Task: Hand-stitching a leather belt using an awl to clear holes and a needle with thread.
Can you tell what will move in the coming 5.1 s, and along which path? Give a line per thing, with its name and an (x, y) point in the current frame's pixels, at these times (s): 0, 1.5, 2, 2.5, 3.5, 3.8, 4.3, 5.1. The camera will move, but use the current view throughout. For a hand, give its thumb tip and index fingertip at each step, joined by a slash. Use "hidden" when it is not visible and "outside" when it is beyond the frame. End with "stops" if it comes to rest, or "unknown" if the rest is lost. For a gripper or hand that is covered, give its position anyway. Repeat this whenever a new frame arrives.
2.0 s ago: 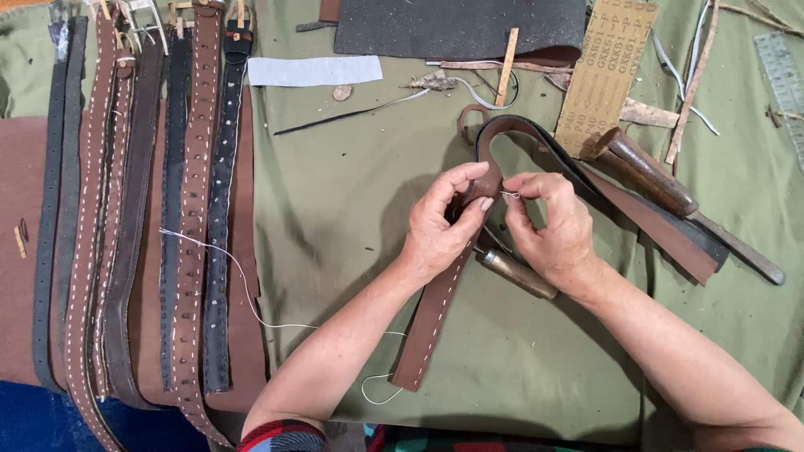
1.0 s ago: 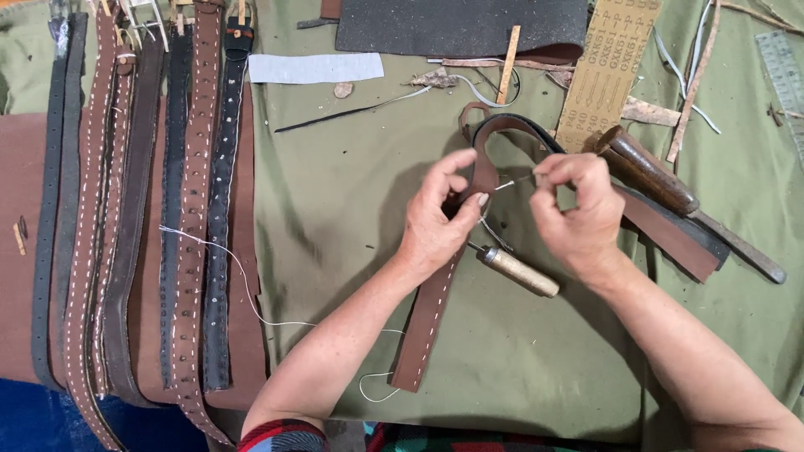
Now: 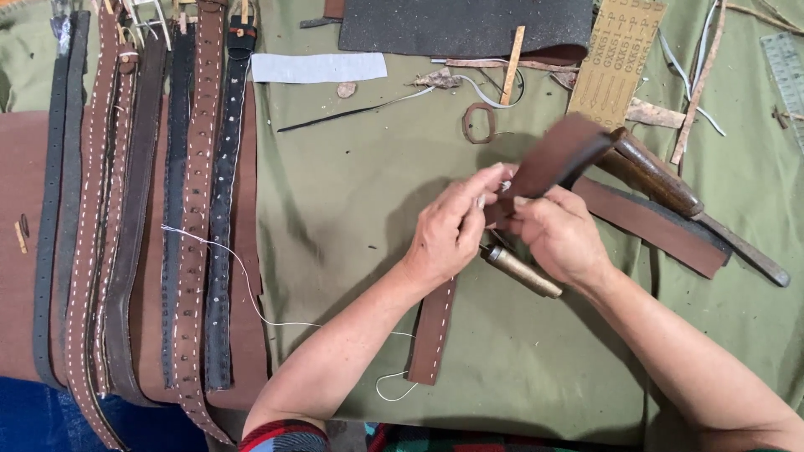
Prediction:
brown leather strap with partial white stitching: (546, 157) (530, 150) (537, 150) (546, 148) (504, 155) (475, 155) stops
awl with light wooden handle: (514, 267) (514, 267) (514, 267) (514, 267) (514, 267) (514, 267) (488, 232) (521, 202)
short white stitching thread: (505, 186) (462, 186) (484, 187) (420, 149) (377, 151) stops
left hand: (482, 199)/(504, 165) (439, 162)/(440, 134) (463, 189)/(470, 183) (326, 127)/(331, 114) (503, 215)/(484, 184) (456, 189)/(468, 175) (463, 175)/(461, 160) (479, 195)/(474, 192)
right hand: (502, 194)/(500, 191) (526, 193)/(525, 217) (538, 188)/(535, 206) (545, 186)/(535, 192) (514, 196)/(503, 179) (502, 206)/(494, 191) (491, 253)/(483, 224) (538, 219)/(515, 196)

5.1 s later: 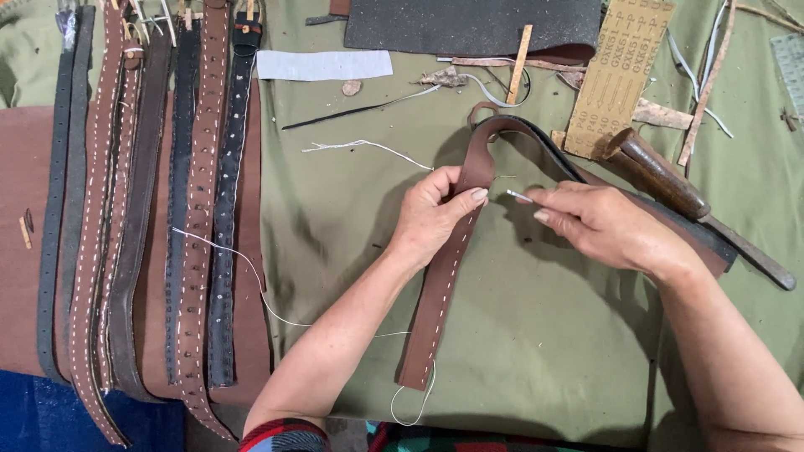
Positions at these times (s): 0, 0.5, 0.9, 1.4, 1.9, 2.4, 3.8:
brown leather strap with partial white stitching: (479, 156) (480, 156) (482, 157) (484, 157) (549, 225) (547, 222) (611, 238)
awl with light wooden handle: (528, 201) (514, 201) (511, 199) (509, 196) hidden hidden hidden
left hand: (484, 193)/(480, 190) (484, 197)/(481, 179) (484, 201)/(482, 182) (483, 202)/(483, 183) (502, 242)/(514, 215) (498, 219)/(504, 210) (525, 245)/(540, 245)
right hand: (544, 218)/(520, 194) (517, 212)/(502, 194) (515, 210)/(502, 192) (514, 212)/(502, 191) (524, 236)/(515, 243) (514, 274)/(497, 202) (569, 220)/(528, 225)

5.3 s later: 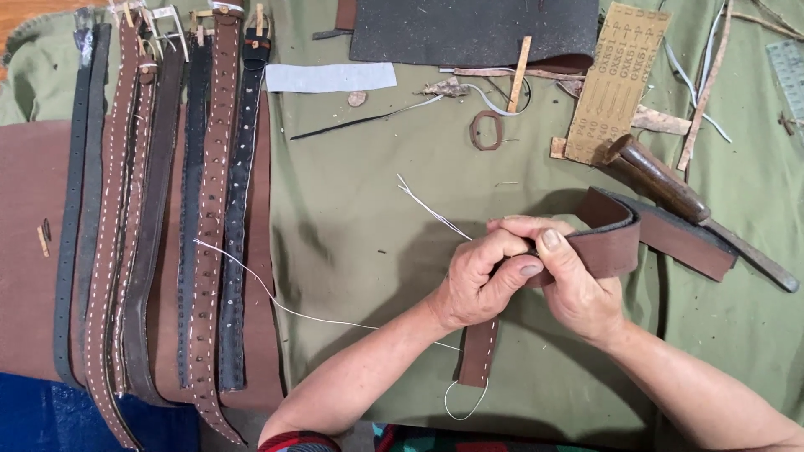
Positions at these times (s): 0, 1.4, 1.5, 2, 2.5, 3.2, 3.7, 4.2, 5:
brown leather strap with partial white stitching: (597, 251) (537, 211) (538, 210) (543, 203) (541, 202) (539, 203) (541, 202) (538, 203) (526, 204)
short white stitching thread: (433, 211) (495, 245) (498, 242) (508, 243) (508, 244) (505, 250) (508, 249) (502, 243) (473, 235)
left hand: (532, 259)/(522, 265) (467, 208)/(468, 210) (469, 207)/(472, 209) (490, 226)/(498, 211) (498, 237)/(497, 225) (499, 238)/(498, 227) (494, 232)/(501, 225) (497, 235)/(499, 218) (466, 213)/(470, 206)
right hand: (542, 231)/(509, 217) (513, 262)/(515, 245) (515, 259)/(517, 246) (518, 255)/(518, 244) (519, 256)/(521, 246) (521, 254)/(525, 245) (518, 255)/(520, 245) (521, 253)/(521, 243) (524, 254)/(524, 241)

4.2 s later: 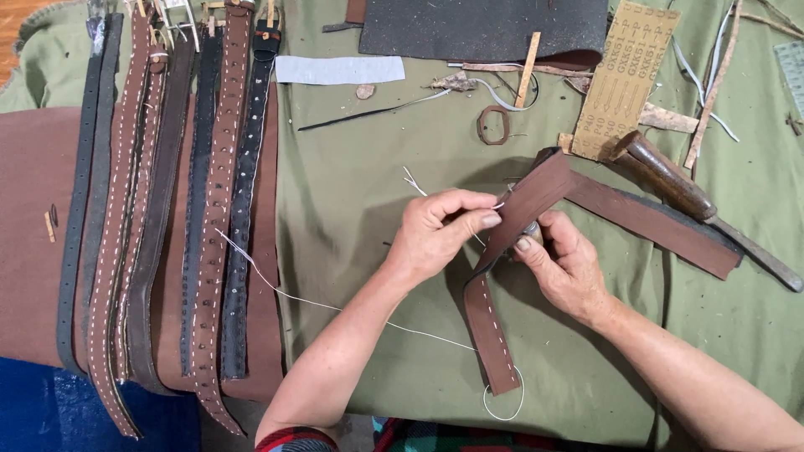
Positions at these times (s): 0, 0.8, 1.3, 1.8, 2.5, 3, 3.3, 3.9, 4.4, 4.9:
brown leather strap with partial white stitching: (536, 192) (525, 193) (521, 196) (509, 214) (511, 203) (517, 194) (517, 195) (509, 208) (502, 212) (516, 181)
awl with light wooden handle: (531, 232) (526, 231) (519, 231) (517, 239) (519, 232) (523, 228) (521, 228) (515, 239) (510, 244) (522, 227)
short white stitching thread: (496, 207) (474, 202) (469, 200) (462, 207) (456, 215) (471, 192) (471, 195) (465, 211) (455, 217) (473, 197)
left hand: (495, 218)/(497, 202) (465, 197)/(469, 190) (461, 192)/(466, 191) (462, 190)/(466, 192) (464, 195)/(469, 195) (461, 188)/(465, 189) (461, 194)/(464, 196) (465, 201)/(465, 208) stops
right hand: (519, 242)/(519, 232) (522, 242)/(522, 230) (521, 239)/(513, 227) (514, 250)/(516, 230) (515, 242)/(519, 224) (521, 235)/(518, 221) (522, 234)/(519, 221) (515, 246)/(512, 226) (507, 253)/(502, 233) (528, 234)/(516, 228)

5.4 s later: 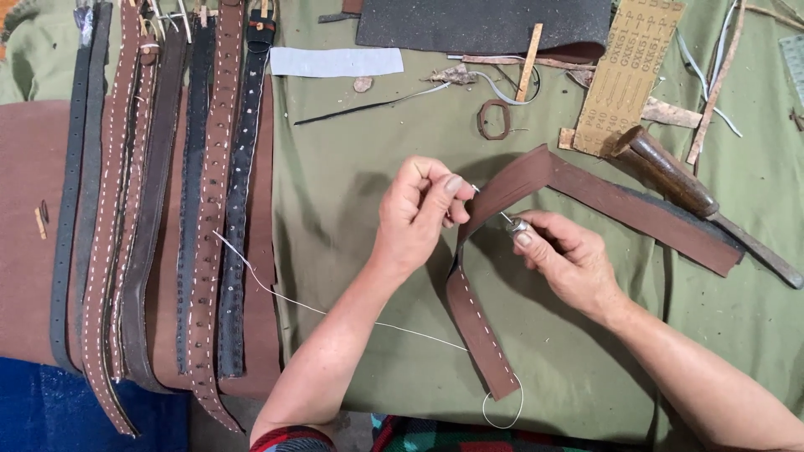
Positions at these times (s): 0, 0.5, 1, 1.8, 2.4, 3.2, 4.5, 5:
brown leather strap with partial white stitching: (515, 180) (514, 180) (512, 183) (510, 166) (497, 145) (479, 138) (485, 139) (477, 139)
awl with light wooden handle: (518, 226) (517, 227) (515, 228) (518, 226) (516, 230) (519, 222) (525, 244) (521, 224)
short white stitching thread: (472, 188) (469, 190) (408, 176) stops
left hand: (453, 178)/(456, 183) (454, 182)/(464, 173) (500, 217)/(475, 170) (469, 187)/(476, 167) (468, 178)/(467, 182) (469, 194)/(481, 167) (468, 194)/(486, 176) (464, 194)/(483, 175)
right hand: (522, 235)/(514, 226) (517, 236)/(513, 224) (515, 234)/(513, 221) (513, 241)/(517, 218) (507, 248)/(517, 212) (524, 228)/(516, 214) (526, 221)/(493, 234) (518, 242)/(514, 211)

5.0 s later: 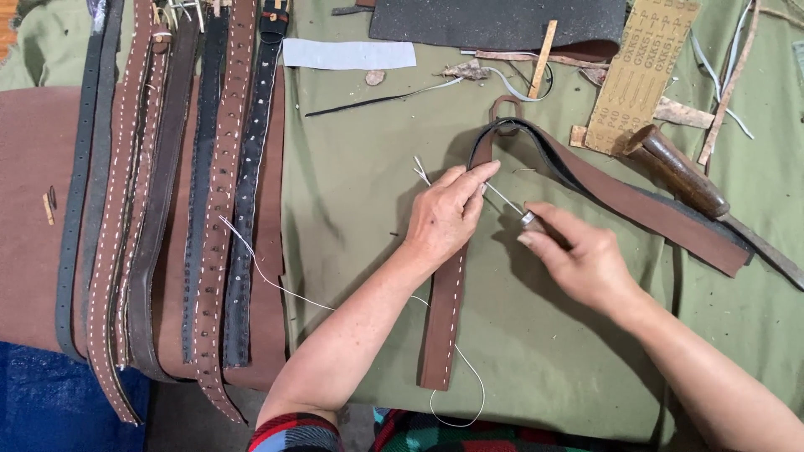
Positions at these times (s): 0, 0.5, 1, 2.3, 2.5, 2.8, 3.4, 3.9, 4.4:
right hand: (527, 239)/(525, 209) (525, 239)/(526, 206) (522, 238)/(527, 208) (527, 238)/(532, 213) (527, 234)/(532, 205) (537, 232)/(534, 214) (533, 236)/(529, 229) (534, 240)/(528, 254) (526, 252)/(539, 216)

